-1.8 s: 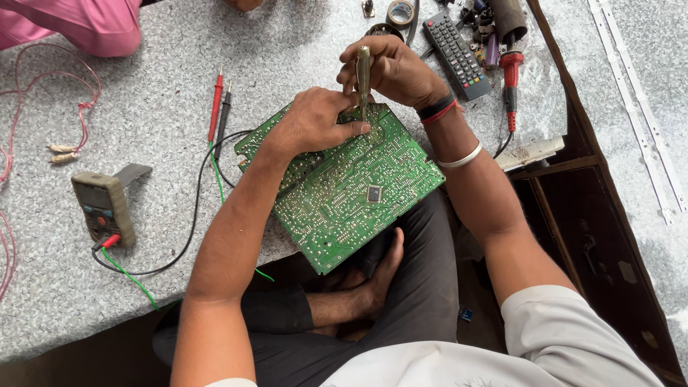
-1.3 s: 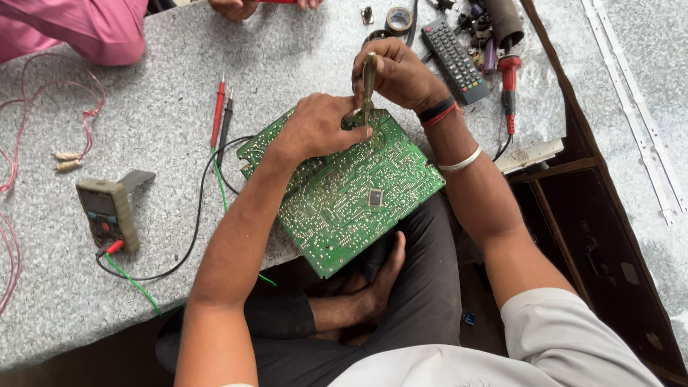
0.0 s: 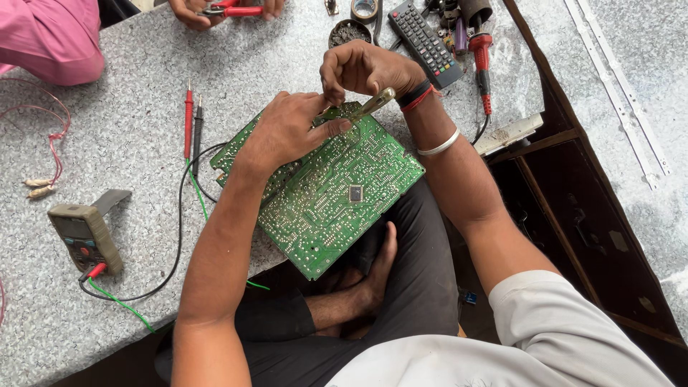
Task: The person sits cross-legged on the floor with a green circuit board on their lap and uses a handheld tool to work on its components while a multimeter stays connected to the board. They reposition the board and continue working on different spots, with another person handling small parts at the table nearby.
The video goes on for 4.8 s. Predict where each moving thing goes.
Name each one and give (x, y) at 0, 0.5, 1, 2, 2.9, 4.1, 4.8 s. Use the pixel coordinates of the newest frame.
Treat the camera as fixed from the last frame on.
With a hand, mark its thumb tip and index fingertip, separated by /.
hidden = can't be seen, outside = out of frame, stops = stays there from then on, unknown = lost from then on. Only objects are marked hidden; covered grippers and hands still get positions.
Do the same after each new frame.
translucent yellowish screwdriver: (368, 106) (366, 111) (347, 102) (313, 85) (318, 82) (336, 67) (331, 47)
left hand: (351, 128)/(339, 109) (367, 156)/(366, 101) (321, 122)/(324, 148) (319, 80)/(316, 83) (330, 123)/(312, 80) (338, 140)/(317, 74) (343, 135)/(313, 98)
right hand: (379, 92)/(335, 89) (377, 96)/(323, 83) (327, 115)/(304, 103) (337, 108)/(320, 102) (333, 127)/(324, 124) (334, 116)/(321, 111) (341, 89)/(334, 97)

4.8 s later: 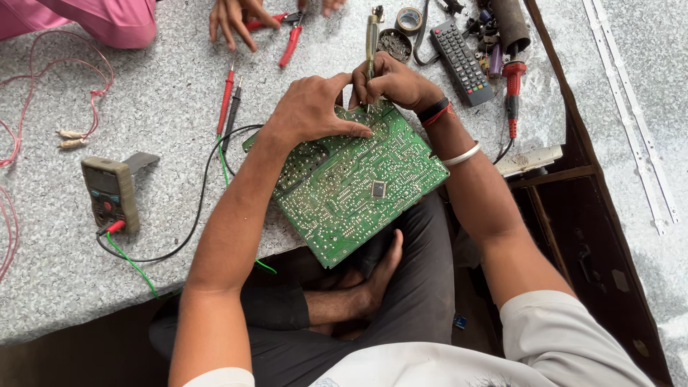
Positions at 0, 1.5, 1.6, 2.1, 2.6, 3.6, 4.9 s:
green circuit board: (347, 180) (341, 164) (341, 165) (340, 168) (344, 168) (337, 173) (339, 173)
translucent yellowish screwdriver: (371, 54) (382, 49) (382, 52) (377, 48) (379, 32) (362, 45) (362, 46)
left hand: (370, 138)/(345, 99) (357, 96)/(345, 95) (357, 96)/(345, 95) (356, 98)/(343, 94) (357, 90)/(340, 89) (347, 92)/(330, 91) (346, 89)/(334, 89)
right hand: (373, 95)/(365, 101) (342, 61)/(340, 68) (341, 62)/(338, 70) (340, 70)/(336, 75) (344, 66)/(338, 69) (333, 76)/(327, 76) (338, 77)/(329, 79)

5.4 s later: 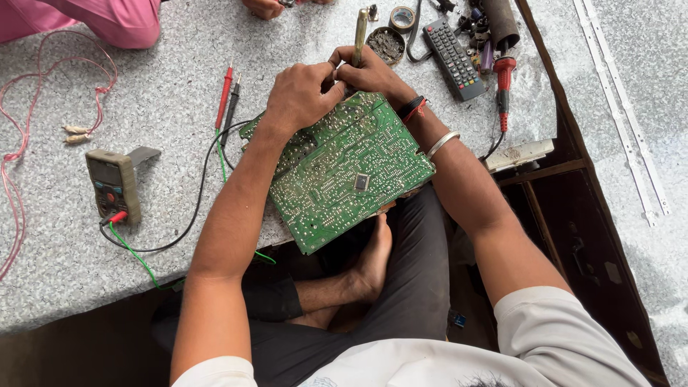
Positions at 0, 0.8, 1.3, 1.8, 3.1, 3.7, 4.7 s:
green circuit board: (337, 169) (335, 172) (335, 171) (336, 171) (300, 169) (297, 173) (315, 173)
translucent yellowish screwdriver: (359, 43) (358, 44) (359, 44) (361, 44) (360, 59) (344, 59) (377, 53)
left hand: (343, 87)/(329, 89) (343, 87)/(332, 83) (342, 87)/(330, 86) (344, 86)/(332, 86) (291, 95)/(283, 96) (292, 96)/(286, 96) (314, 93)/(303, 96)
right hand: (334, 73)/(326, 76) (327, 73)/(320, 73) (327, 71)/(319, 72) (331, 72)/(323, 73) (326, 42)/(330, 78) (322, 48)/(321, 89) (353, 19)/(310, 68)

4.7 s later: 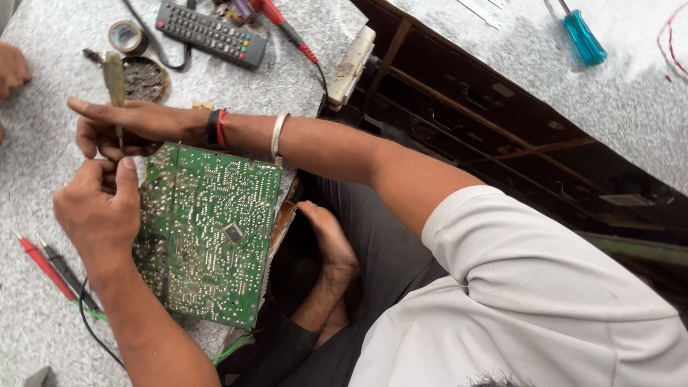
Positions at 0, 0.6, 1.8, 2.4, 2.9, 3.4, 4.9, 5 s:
green circuit board: (200, 233) (207, 233) (216, 216) (217, 211) (218, 210) (217, 210) (217, 219) (216, 219)
translucent yellowish screwdriver: (116, 92) (115, 104) (111, 90) (111, 83) (111, 82) (110, 87) (115, 118) (114, 118)
left hand: (125, 167)/(121, 177) (125, 160)/(124, 174) (123, 138)/(127, 153) (125, 133)/(134, 152) (125, 131)/(135, 149) (126, 131)/(135, 150) (129, 138)/(136, 159) (129, 137)/(135, 158)
right hand: (38, 93)/(73, 166) (46, 106)/(50, 158) (51, 73)/(79, 145) (62, 73)/(92, 139) (65, 76)/(94, 138) (63, 77)/(93, 139) (69, 91)/(95, 149) (72, 89)/(95, 148)

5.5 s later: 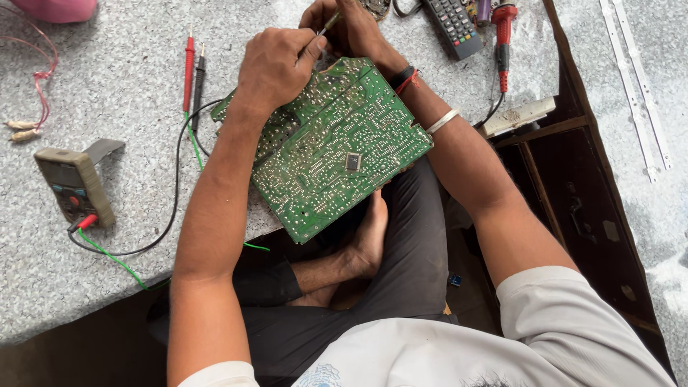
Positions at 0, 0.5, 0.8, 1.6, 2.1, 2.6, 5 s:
translucent yellowish screwdriver: (334, 17) (335, 17) (336, 16) (348, 6) (343, 10) (334, 16) (341, 57)
left hand: (323, 39)/(309, 54) (324, 38)/(312, 56) (325, 38)/(314, 52) (322, 34)/(316, 37) (324, 33)/(320, 28) (324, 34)/(318, 27) (352, 78)/(348, 66)
right hand: outside/(296, 22) outside/(300, 24) outside/(302, 23) outside/(295, 17) outside/(298, 9) outside/(312, 11) unknown

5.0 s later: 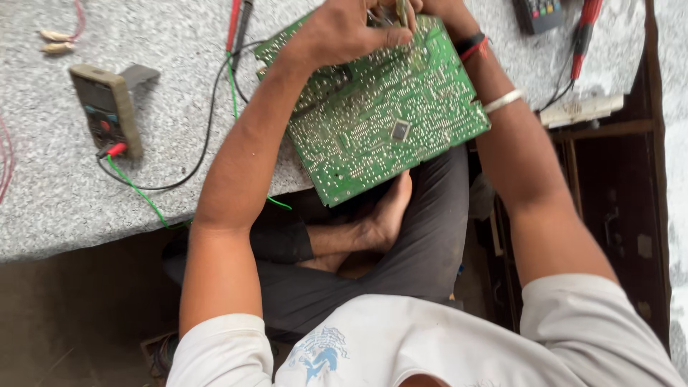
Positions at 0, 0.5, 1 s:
translucent yellowish screwdriver: (403, 13) (412, 22) outside
left hand: (411, 39)/(408, 25) (411, 34)/(407, 28) (408, 37)/(414, 10)

